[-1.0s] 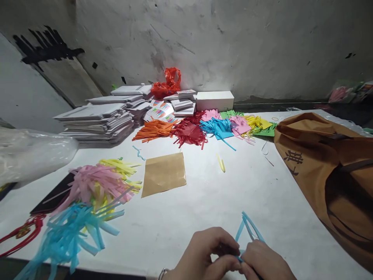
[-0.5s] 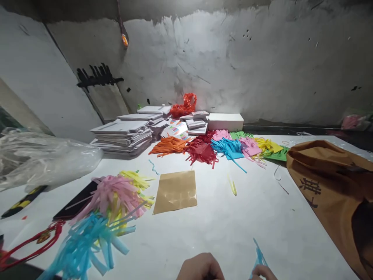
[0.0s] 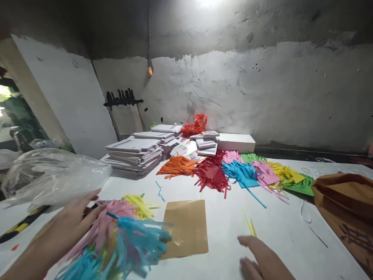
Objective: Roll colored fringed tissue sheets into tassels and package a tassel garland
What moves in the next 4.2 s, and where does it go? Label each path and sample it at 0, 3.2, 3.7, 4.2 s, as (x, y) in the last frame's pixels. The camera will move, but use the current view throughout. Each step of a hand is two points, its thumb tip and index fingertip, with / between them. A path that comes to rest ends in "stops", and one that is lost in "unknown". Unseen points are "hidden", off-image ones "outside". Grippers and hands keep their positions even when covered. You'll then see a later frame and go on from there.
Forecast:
blue tissue tassel: (139, 238) (151, 236) stops
left hand: (108, 198)/(105, 194) outside outside outside

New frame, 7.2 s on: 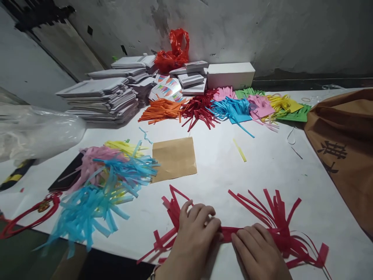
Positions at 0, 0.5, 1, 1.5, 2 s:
left hand: (216, 229)/(218, 232) (216, 235)/(218, 243) (215, 236)/(221, 242) (220, 236)/(222, 243) (214, 231)/(217, 238)
right hand: (244, 247)/(231, 241) (254, 240)/(245, 241) (248, 248)/(236, 239) (239, 242)/(228, 244) (254, 233)/(249, 237)

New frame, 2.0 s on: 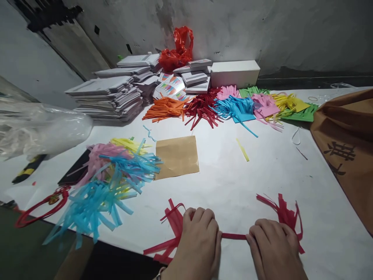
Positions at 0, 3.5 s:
left hand: (215, 228)/(218, 236) outside/(345, 268)

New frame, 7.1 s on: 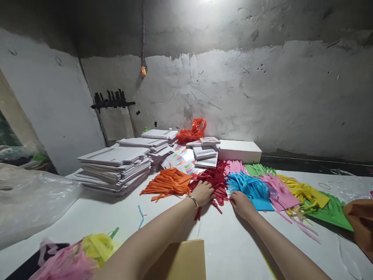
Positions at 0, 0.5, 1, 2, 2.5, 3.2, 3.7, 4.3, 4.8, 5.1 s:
stack of red fringed tissue sheets: (212, 183) (208, 186) (211, 192) (229, 205) (227, 206) (227, 209) (225, 207) (227, 205) (226, 207) (217, 194)
red fringed tissue sheet: hidden hidden hidden hidden hidden hidden hidden hidden (247, 231) (267, 229)
left hand: (215, 196)/(215, 191) (199, 191)/(199, 187) (208, 201)/(208, 197) (224, 212)/(222, 209) (219, 200)/(218, 199) (223, 217)/(229, 211) (237, 233)/(235, 232) (239, 224)/(237, 225) (238, 207)/(232, 210) (207, 167)/(205, 176)
right hand: (227, 202)/(229, 198) (212, 201)/(214, 195) (221, 213)/(221, 209) (231, 228)/(236, 228) (229, 223)/(232, 227) (233, 223)/(238, 230) (243, 220)/(246, 228) (251, 228)/(246, 229) (260, 231)/(253, 235) (292, 239)/(284, 240)

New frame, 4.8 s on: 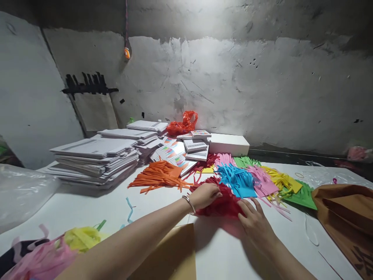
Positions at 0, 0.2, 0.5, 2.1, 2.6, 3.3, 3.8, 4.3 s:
stack of red fringed tissue sheets: (214, 196) (206, 184) (184, 173) (221, 185) stops
red fringed tissue sheet: (232, 216) (250, 213) (279, 219) outside outside outside outside outside
left hand: (225, 196)/(220, 198) (198, 159)/(195, 168) (186, 146)/(186, 148) outside unknown
right hand: (243, 215)/(238, 219) (270, 220)/(263, 222) (292, 226)/(291, 228) outside unknown

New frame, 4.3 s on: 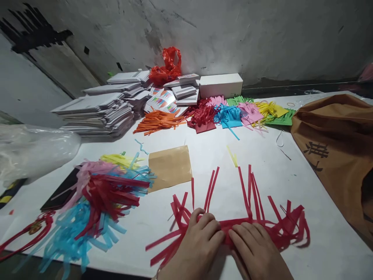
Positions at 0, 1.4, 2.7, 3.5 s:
red fringed tissue sheet: (227, 232) (224, 240) (219, 237) (226, 235)
left hand: (222, 235)/(224, 240) (214, 236)/(214, 246) (210, 233)/(212, 241) (223, 234)/(219, 242)
right hand: (244, 246)/(233, 236) (245, 248)/(233, 242) (238, 238)/(226, 238) (237, 239)/(227, 237)

